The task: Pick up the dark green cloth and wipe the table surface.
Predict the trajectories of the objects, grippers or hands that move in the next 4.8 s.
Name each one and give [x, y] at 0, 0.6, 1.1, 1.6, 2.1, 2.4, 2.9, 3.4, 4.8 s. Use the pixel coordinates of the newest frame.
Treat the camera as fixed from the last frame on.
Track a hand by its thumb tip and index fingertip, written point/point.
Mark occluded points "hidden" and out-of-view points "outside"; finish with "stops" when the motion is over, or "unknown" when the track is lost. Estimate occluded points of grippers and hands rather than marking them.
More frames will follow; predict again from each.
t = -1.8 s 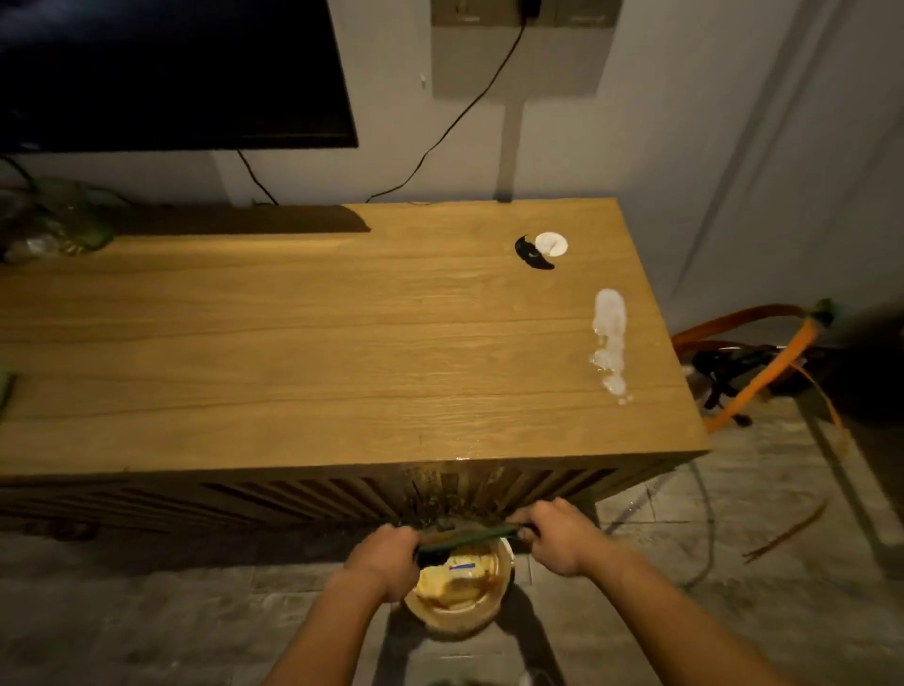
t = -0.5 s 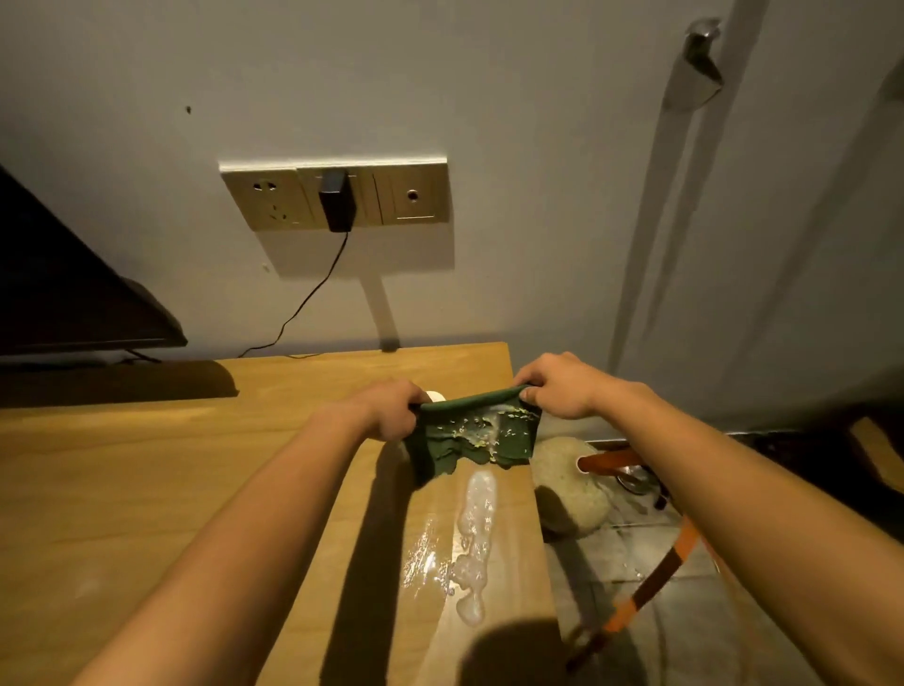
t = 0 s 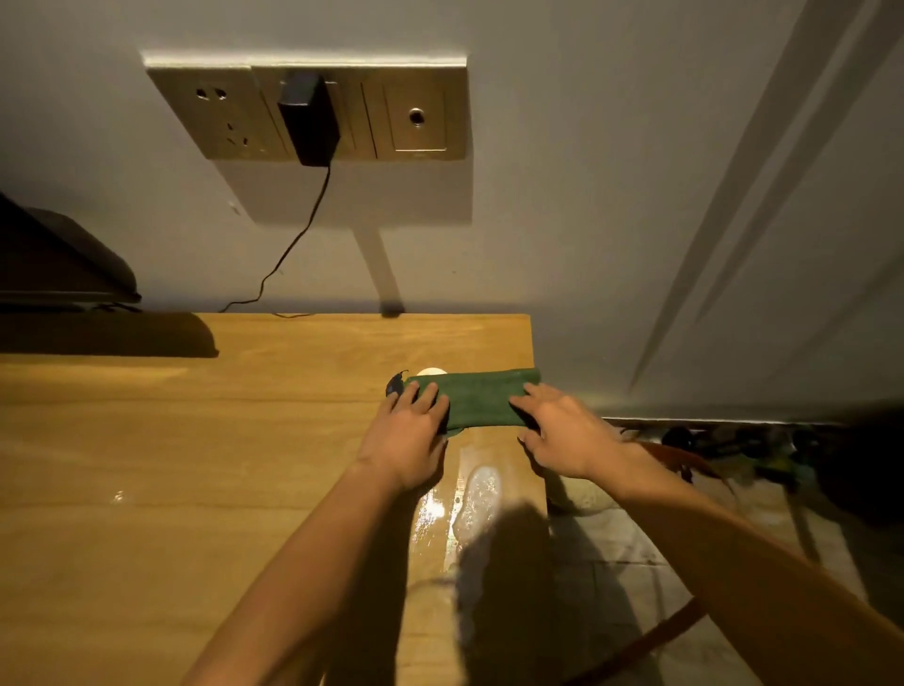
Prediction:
dark green cloth: [475, 397] [477, 395] [476, 415] [478, 471] [473, 553] [466, 588] [416, 639] outside [486, 490]
left hand: [442, 432]/[445, 391] [451, 407]/[455, 362] [450, 422]/[459, 381] [450, 473]/[464, 432] [432, 552]/[464, 504] [418, 588]/[458, 537] [370, 627]/[412, 581] outside [441, 489]/[453, 482]
right hand: [522, 430]/[512, 394] [505, 395]/[497, 355] [505, 429]/[504, 388] [513, 498]/[511, 445] [519, 603]/[515, 532] [510, 647]/[511, 568] outside/[464, 623] outside [535, 499]/[510, 467]

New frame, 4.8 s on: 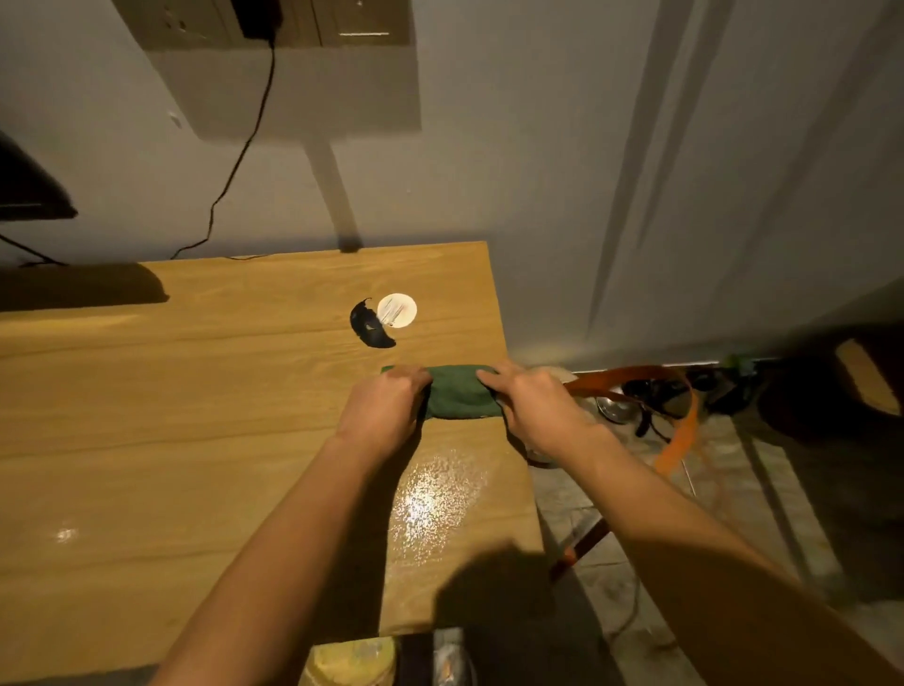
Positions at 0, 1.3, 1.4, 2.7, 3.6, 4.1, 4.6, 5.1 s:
dark green cloth: [458, 392] outside outside outside outside outside [45, 582] outside
left hand: [413, 394]/[425, 388] outside outside outside outside outside outside/[29, 558] outside
right hand: [505, 394]/[479, 370] outside outside outside outside outside [50, 583]/[53, 550] outside/[169, 682]

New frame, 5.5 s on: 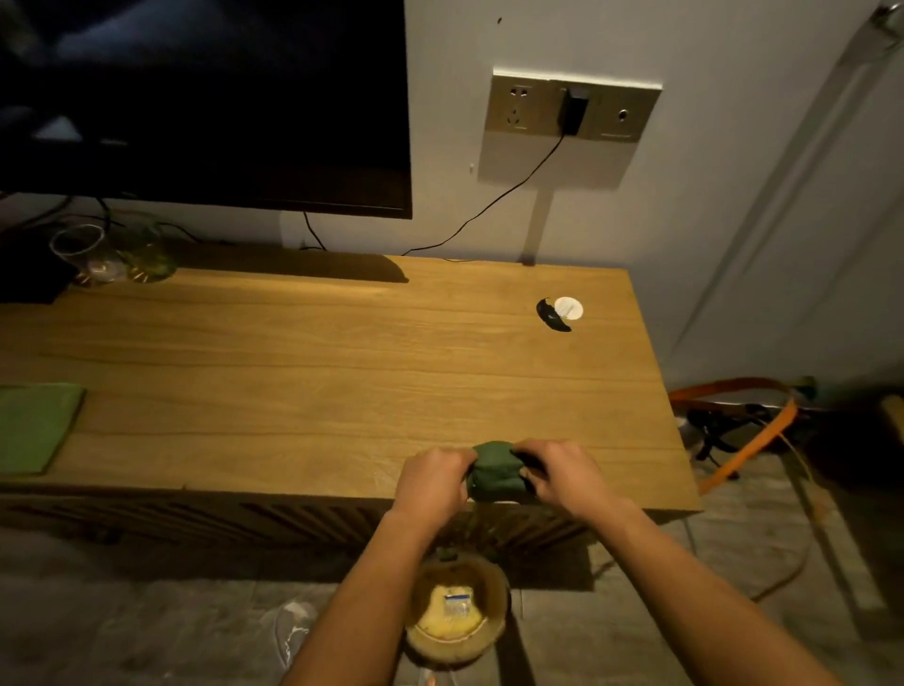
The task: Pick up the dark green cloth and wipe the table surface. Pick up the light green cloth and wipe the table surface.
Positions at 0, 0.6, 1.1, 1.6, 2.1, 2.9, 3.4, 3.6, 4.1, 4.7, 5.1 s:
dark green cloth: [496, 471] [467, 556] [294, 436] [78, 345] [59, 357] stops
light green cloth: [28, 427] [28, 427] [28, 427] [28, 427] [28, 427] [19, 458] [239, 430] [259, 460] [272, 416] [312, 263] [302, 313]
left hand: [467, 472]/[475, 460] [442, 549]/[455, 529] [241, 452]/[256, 428] [0, 343]/[22, 329] outside/[16, 344] outside/[8, 464] [210, 464]/[238, 422] [247, 496]/[255, 458] [263, 435]/[262, 412] [300, 277]/[301, 280] [291, 322]/[294, 299]
right hand: [522, 473]/[511, 448] [494, 553]/[483, 535] [322, 436]/[305, 414] [79, 332]/[76, 318] [55, 337]/[58, 331] [17, 476]/[30, 458] [254, 450]/[249, 436] [258, 488]/[270, 477] [262, 427]/[282, 391] [302, 274]/[314, 268] [297, 323]/[310, 301]

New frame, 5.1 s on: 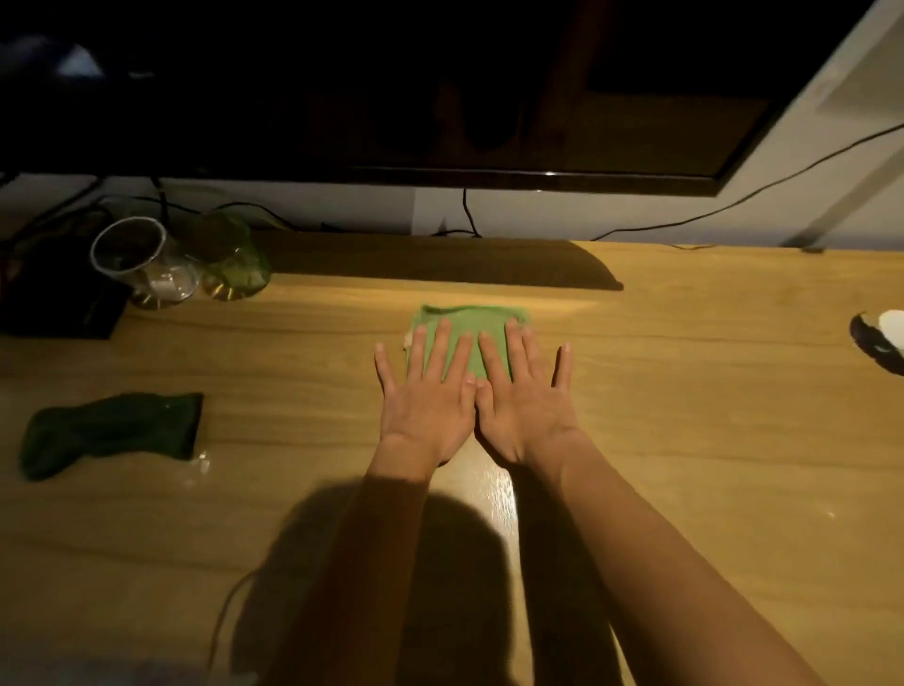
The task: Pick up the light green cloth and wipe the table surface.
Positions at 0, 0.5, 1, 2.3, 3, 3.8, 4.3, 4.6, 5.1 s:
light green cloth: [470, 347] [535, 619] [547, 388] [632, 619] [630, 354] [649, 371] [761, 680] [760, 619] [696, 310]
left hand: [470, 371]/[462, 327] [541, 678]/[523, 589] [553, 415]/[540, 366] [645, 683]/[627, 594] [638, 375]/[628, 332] [660, 397]/[647, 351] outside/[756, 656] [789, 675]/[755, 588] [712, 331]/[701, 292]
right hand: [480, 374]/[488, 330] [554, 679]/[566, 598] [563, 420]/[572, 369] [657, 676]/[660, 595] [650, 378]/[654, 334] [674, 401]/[670, 353] outside/[798, 661] [796, 668]/[794, 589] [724, 333]/[720, 296]

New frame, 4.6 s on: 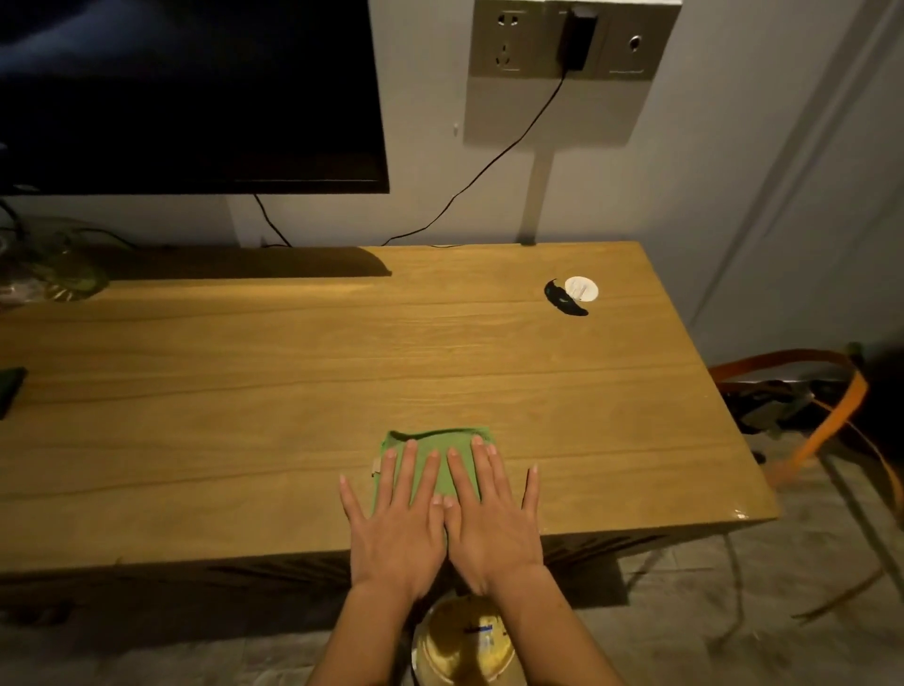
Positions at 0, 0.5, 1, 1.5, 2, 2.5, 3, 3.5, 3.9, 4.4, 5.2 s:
light green cloth: [436, 470] [440, 282] [446, 269] [488, 441] [504, 398] [497, 249] [508, 294] [600, 489] [593, 402] [555, 254] [618, 361]
left hand: [438, 494]/[431, 446] [441, 294]/[439, 271] [448, 278]/[444, 257] [494, 466]/[482, 423] [509, 417]/[498, 380] [502, 258]/[496, 239] [510, 306]/[501, 283] [608, 520]/[585, 471] [597, 419]/[581, 382] [558, 262]/[551, 242] [623, 375]/[607, 343]
right hand: [447, 492]/[457, 443] [451, 296]/[456, 274] [456, 279]/[460, 258] [504, 464]/[503, 420] [519, 414]/[518, 378] [512, 259]/[511, 240] [521, 306]/[518, 281] [622, 517]/[611, 468] [608, 419]/[602, 381] [568, 264]/[565, 244] [637, 374]/[629, 342]

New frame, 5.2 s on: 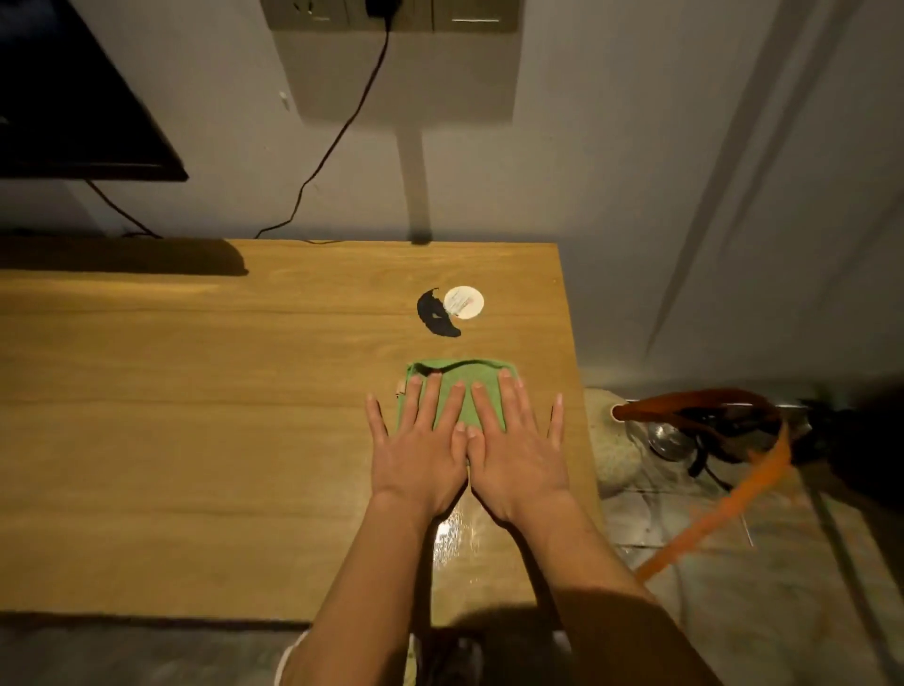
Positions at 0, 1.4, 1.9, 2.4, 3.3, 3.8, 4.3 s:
light green cloth: [460, 400] [517, 252] [532, 385] [547, 595] outside outside outside
left hand: [459, 420]/[456, 376] [522, 263]/[517, 238] [531, 408]/[531, 366] [528, 655]/[544, 559] outside outside outside
right hand: [475, 421]/[482, 377] [533, 267]/[535, 243] [549, 410]/[555, 367] [542, 663]/[573, 556] outside outside outside

